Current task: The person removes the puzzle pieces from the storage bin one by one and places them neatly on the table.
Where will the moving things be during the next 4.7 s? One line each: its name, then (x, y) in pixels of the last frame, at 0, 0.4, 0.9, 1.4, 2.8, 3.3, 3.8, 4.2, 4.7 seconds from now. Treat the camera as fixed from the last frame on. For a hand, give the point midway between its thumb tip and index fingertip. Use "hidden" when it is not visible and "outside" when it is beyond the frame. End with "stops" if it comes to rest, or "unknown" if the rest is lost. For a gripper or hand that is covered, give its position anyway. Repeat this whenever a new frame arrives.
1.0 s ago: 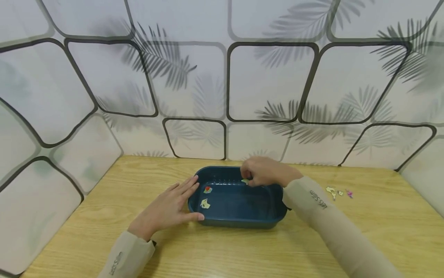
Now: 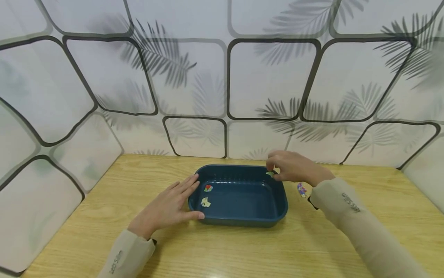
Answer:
small green puzzle piece: (270, 174) (284, 174) (297, 174) (314, 175) hidden (363, 194) stops
right hand: (271, 176) (284, 176) (297, 177) (314, 176) unknown

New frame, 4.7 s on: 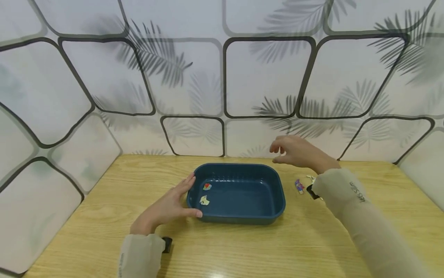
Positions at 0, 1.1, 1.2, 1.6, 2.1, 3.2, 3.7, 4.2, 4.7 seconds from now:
right hand: (271, 158) (224, 174) (223, 175) (220, 181) (215, 183) (207, 188) stops

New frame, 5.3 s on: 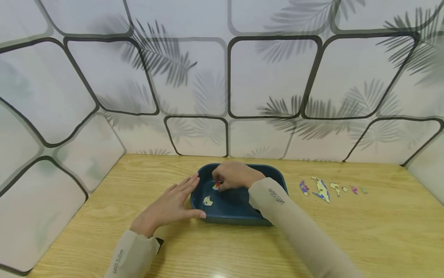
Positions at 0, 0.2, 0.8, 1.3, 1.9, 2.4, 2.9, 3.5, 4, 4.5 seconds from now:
red and teal puzzle piece: (216, 185) (220, 183) (231, 178) (241, 176) (260, 179) (276, 182) (300, 181) (332, 184) (360, 183) (372, 182)
right hand: (217, 188) (221, 186) (232, 180) (241, 178) (260, 182) (276, 185) (298, 185) (330, 187) (355, 185) (369, 184)

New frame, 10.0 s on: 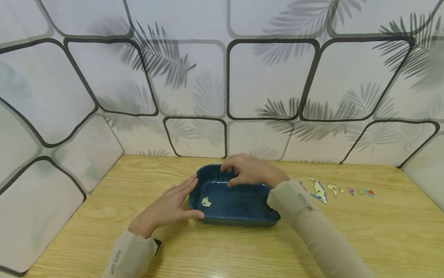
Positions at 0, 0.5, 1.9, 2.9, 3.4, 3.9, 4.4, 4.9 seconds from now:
cream puzzle piece with dark markings: (206, 202) (206, 202) (206, 202) (205, 203) (205, 203) (209, 191) (220, 174) (237, 170)
right hand: (224, 179) (218, 186) (211, 201) (206, 202) (206, 204) (212, 193) (223, 175) (238, 171)

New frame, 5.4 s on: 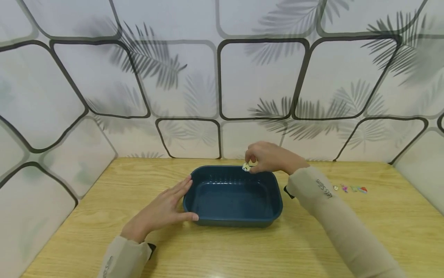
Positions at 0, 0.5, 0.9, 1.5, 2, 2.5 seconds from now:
cream puzzle piece with dark markings: (246, 167) (260, 167) (270, 167) (279, 172) (282, 177) (283, 184)
right hand: (248, 169) (261, 169) (271, 169) (280, 174) (284, 179) (284, 185)

